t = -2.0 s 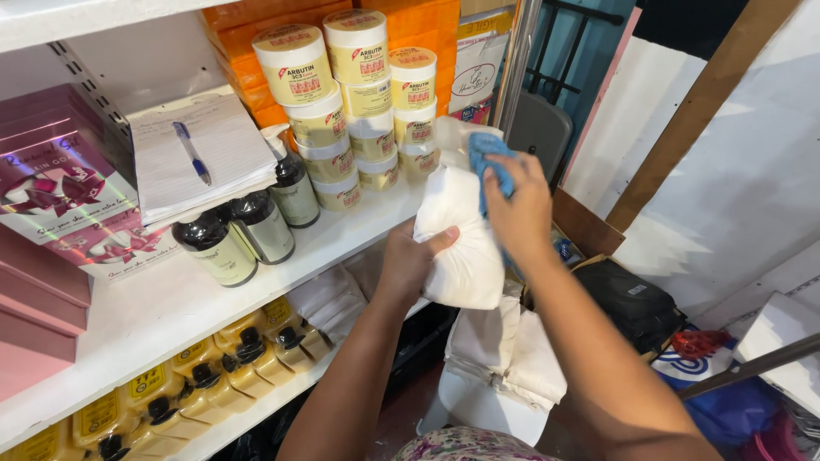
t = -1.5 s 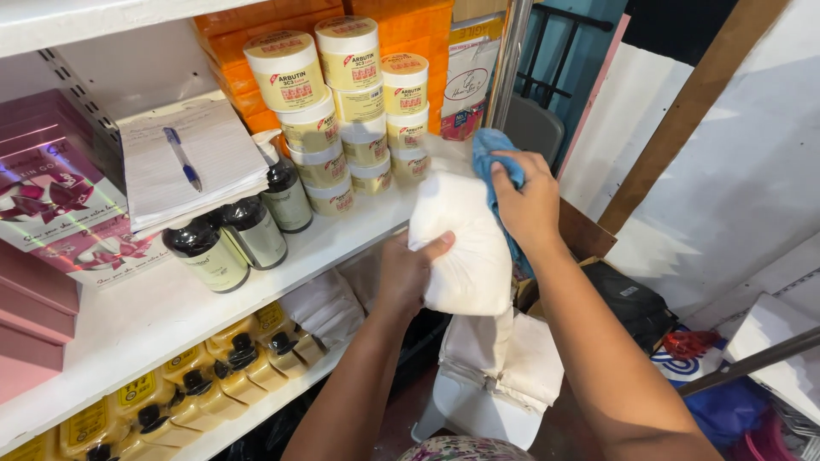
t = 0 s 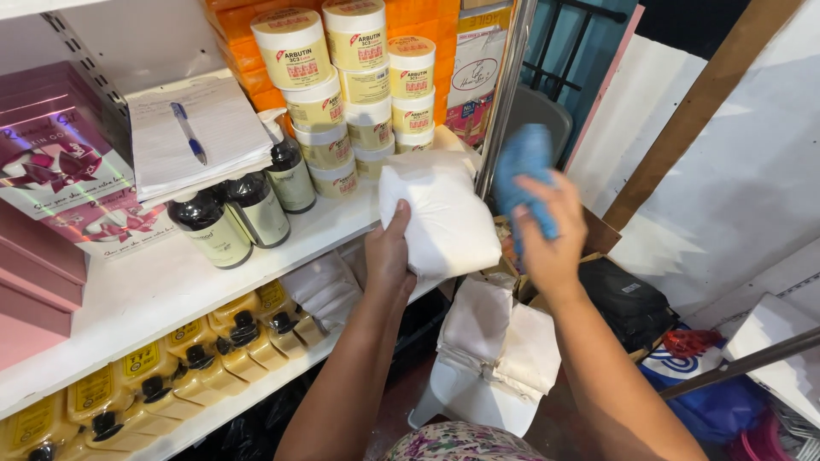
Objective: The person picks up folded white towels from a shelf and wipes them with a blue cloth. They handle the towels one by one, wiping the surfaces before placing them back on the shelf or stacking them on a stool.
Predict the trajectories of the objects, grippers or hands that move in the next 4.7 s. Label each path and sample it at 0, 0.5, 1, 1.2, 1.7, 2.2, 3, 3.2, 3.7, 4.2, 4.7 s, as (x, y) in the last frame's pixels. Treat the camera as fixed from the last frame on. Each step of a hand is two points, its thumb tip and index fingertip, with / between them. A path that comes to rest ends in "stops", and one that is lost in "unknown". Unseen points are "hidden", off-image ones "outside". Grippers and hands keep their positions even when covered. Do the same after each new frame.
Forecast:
blue cleaning cloth: (525, 173) (497, 155) (535, 192) (544, 263) (549, 256) (444, 204) (390, 212) (480, 179) (409, 237) (470, 252) (435, 198)
wrapped folded white towel: (438, 215) (453, 226) (473, 244) (483, 234) (484, 221) (411, 192) (474, 192) (433, 234) (447, 208) (407, 213) (397, 224)
left hand: (403, 203)/(416, 205) (426, 207)/(437, 210) (440, 225)/(452, 225) (434, 210)/(454, 209) (444, 200)/(418, 180) (416, 196)/(446, 183) (408, 211)/(423, 180) (407, 212)/(430, 193) (378, 211)/(405, 201) (382, 206)/(376, 187) (385, 214)/(380, 194)
right hand: (520, 215)/(520, 186) (498, 187)/(494, 160) (535, 165)/(496, 165) (544, 181)/(493, 182) (527, 209)/(502, 190) (441, 249)/(445, 190) (415, 255)/(387, 208) (489, 193)/(485, 163) (410, 276)/(406, 243) (477, 246)/(473, 233) (441, 217)/(441, 184)

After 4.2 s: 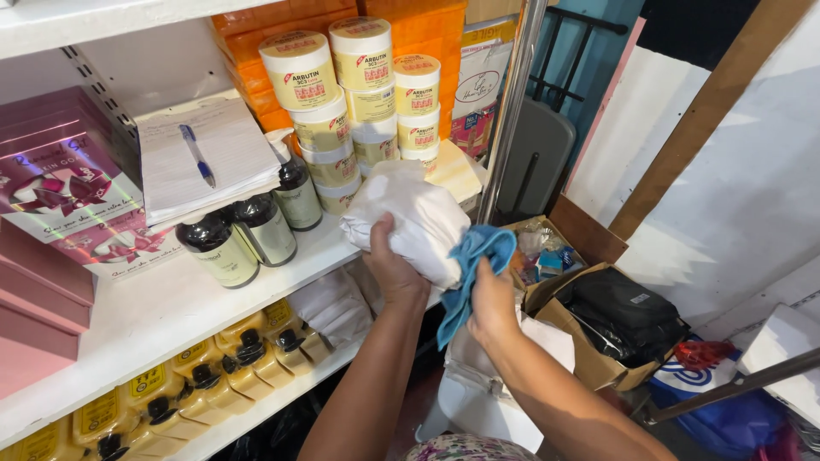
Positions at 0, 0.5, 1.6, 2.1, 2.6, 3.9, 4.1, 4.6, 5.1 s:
blue cleaning cloth: (474, 262) (439, 212) (430, 182) (437, 190) stops
wrapped folded white towel: (410, 224) (400, 235) (373, 236) (384, 238) (399, 212) (423, 271) (434, 286) (477, 295) (461, 295)
left hand: (385, 218)/(379, 199) (388, 226)/(383, 206) (350, 224)/(348, 209) (364, 225)/(364, 209) (399, 201)/(399, 186) (395, 252)/(409, 252) (409, 269)/(421, 268) (466, 298)/(463, 286) (455, 298)/(444, 287)
right hand: (480, 256)/(476, 243) (444, 228)/(443, 194) (410, 209)/(407, 199) (407, 176)/(412, 151) (402, 250)/(415, 179) (442, 277)/(446, 236) (455, 296)/(465, 246) (499, 293)/(499, 258) (474, 290)/(467, 254)

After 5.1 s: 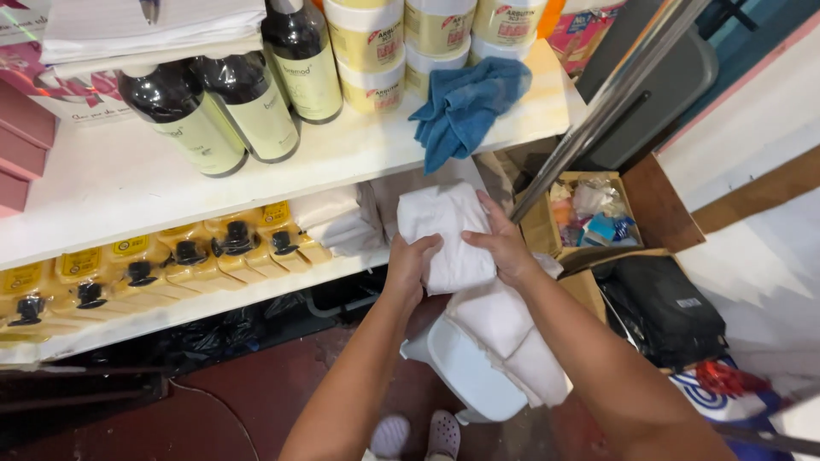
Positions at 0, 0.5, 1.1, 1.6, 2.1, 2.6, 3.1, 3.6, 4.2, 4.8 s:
blue cleaning cloth: (466, 105) (466, 105) (466, 105) (466, 105) (466, 105) (466, 105) (466, 105) (466, 105) (466, 105) (520, 131)
wrapped folded white towel: (446, 237) (425, 210) (416, 195) (413, 180) (411, 176) (412, 202) stops
left hand: (439, 237)/(432, 220) (420, 217)/(403, 201) (412, 203)/(378, 182) (415, 206)/(405, 181) (416, 213)/(403, 189) (435, 216)/(422, 189) (487, 222)/(483, 185) (539, 217)/(543, 166) (479, 140)/(488, 77) (493, 143)/(490, 125)
right hand: (463, 236)/(473, 192) (441, 211)/(450, 181) (426, 189)/(430, 166) (421, 208)/(417, 182) (425, 218)/(414, 190) (439, 219)/(445, 185) (500, 224)/(526, 184) (550, 218)/(591, 165) (489, 158)/(537, 98) (489, 142)/(544, 112)

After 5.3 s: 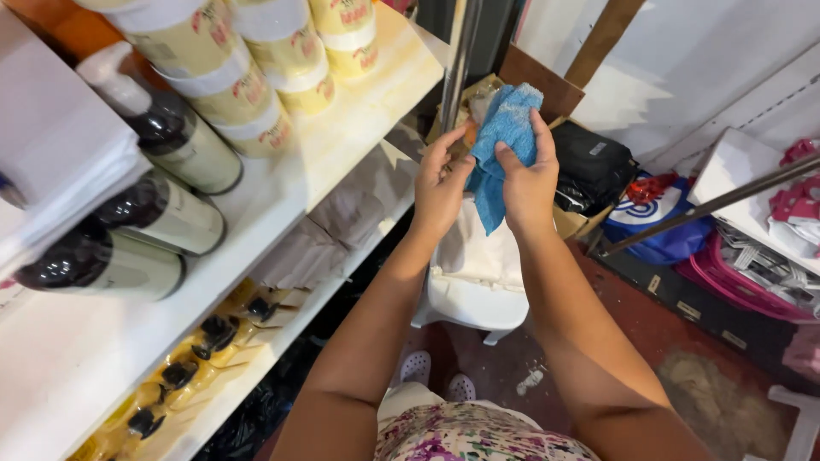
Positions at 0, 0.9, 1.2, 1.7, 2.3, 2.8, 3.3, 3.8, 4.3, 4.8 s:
blue cleaning cloth: (502, 147) (491, 238) (491, 239) (505, 225) (537, 215) (590, 220) (616, 146) (617, 155) (615, 232) (608, 208)
wrapped folded white towel: (461, 243) (461, 243) (470, 226) (473, 212) (550, 224) (543, 226) (564, 227) (557, 239) (549, 201) (588, 168)
left hand: (472, 159)/(466, 125) (477, 240)/(461, 197) (477, 245)/(461, 220) (471, 201)/(482, 194) (515, 205)/(523, 190) (548, 191)/(539, 172) (552, 186)/(541, 162) (544, 202)/(537, 179) (508, 151)/(518, 142) (604, 188)/(528, 125)
right hand: (500, 145)/(529, 109) (497, 239)/(513, 213) (487, 236)/(513, 227) (499, 232)/(538, 204) (514, 268)/(519, 223) (571, 253)/(601, 203) (597, 145)/(617, 89) (608, 130)/(582, 137) (608, 189)/(575, 180) (643, 183)/(602, 156)

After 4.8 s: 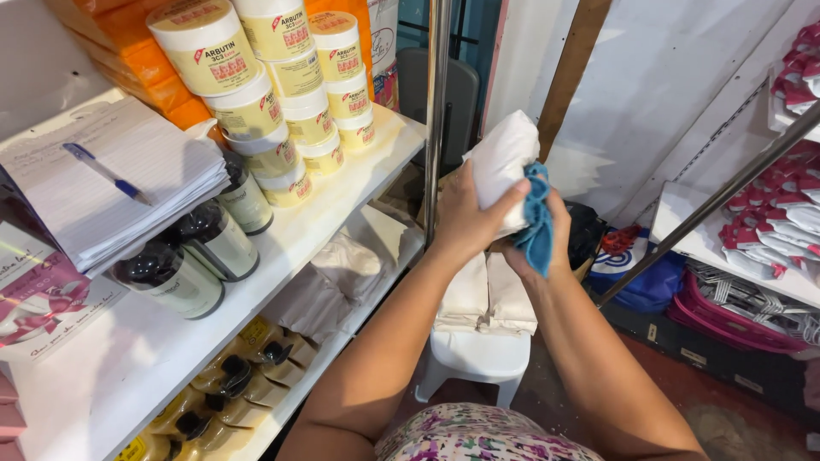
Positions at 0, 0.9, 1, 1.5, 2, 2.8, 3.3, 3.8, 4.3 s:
blue cleaning cloth: (536, 215) (455, 191) (485, 198) (467, 199) (510, 220) (562, 103) (499, 156) (463, 184) (491, 192)
wrapped folded white towel: (502, 173) (475, 176) (446, 185) (452, 199) (459, 195) (468, 199) (461, 201) (440, 201) (441, 202)
left hand: (521, 190)/(466, 162) (428, 178)/(457, 169) (424, 175)/(452, 165) (436, 195)/(458, 191) (441, 196)/(456, 189) (467, 195)/(459, 172) (469, 197)/(462, 175) (448, 199)/(441, 173) (449, 196)/(431, 173)
right hand: (543, 182)/(517, 173) (459, 234)/(464, 191) (481, 238)/(488, 199) (462, 217)/(459, 180) (493, 196)/(480, 187) (553, 94)/(575, 66) (494, 169)/(505, 123) (464, 219)/(462, 172) (487, 208)/(510, 170)

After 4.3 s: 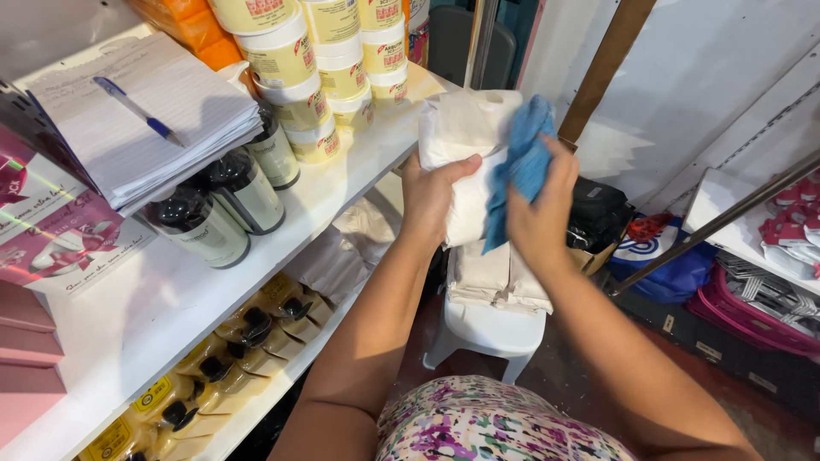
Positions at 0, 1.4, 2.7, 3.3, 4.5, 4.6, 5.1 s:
blue cleaning cloth: (521, 160) (571, 164) (443, 152) (412, 97) (424, 89) stops
wrapped folded white towel: (466, 166) (495, 171) (437, 120) (357, 170) (387, 150) (400, 147) (470, 167)
left hand: (476, 160)/(459, 135) (476, 159)/(476, 152) (425, 144)/(424, 135) (342, 163)/(340, 161) (364, 147)/(348, 136) (371, 140)/(352, 140) (432, 162)/(435, 151)
right hand: (515, 176)/(545, 137) (616, 131)/(589, 130) (450, 195)/(443, 157) (416, 101)/(431, 88) (404, 162)/(406, 123) (422, 155)/(418, 119) (500, 161)/(474, 129)

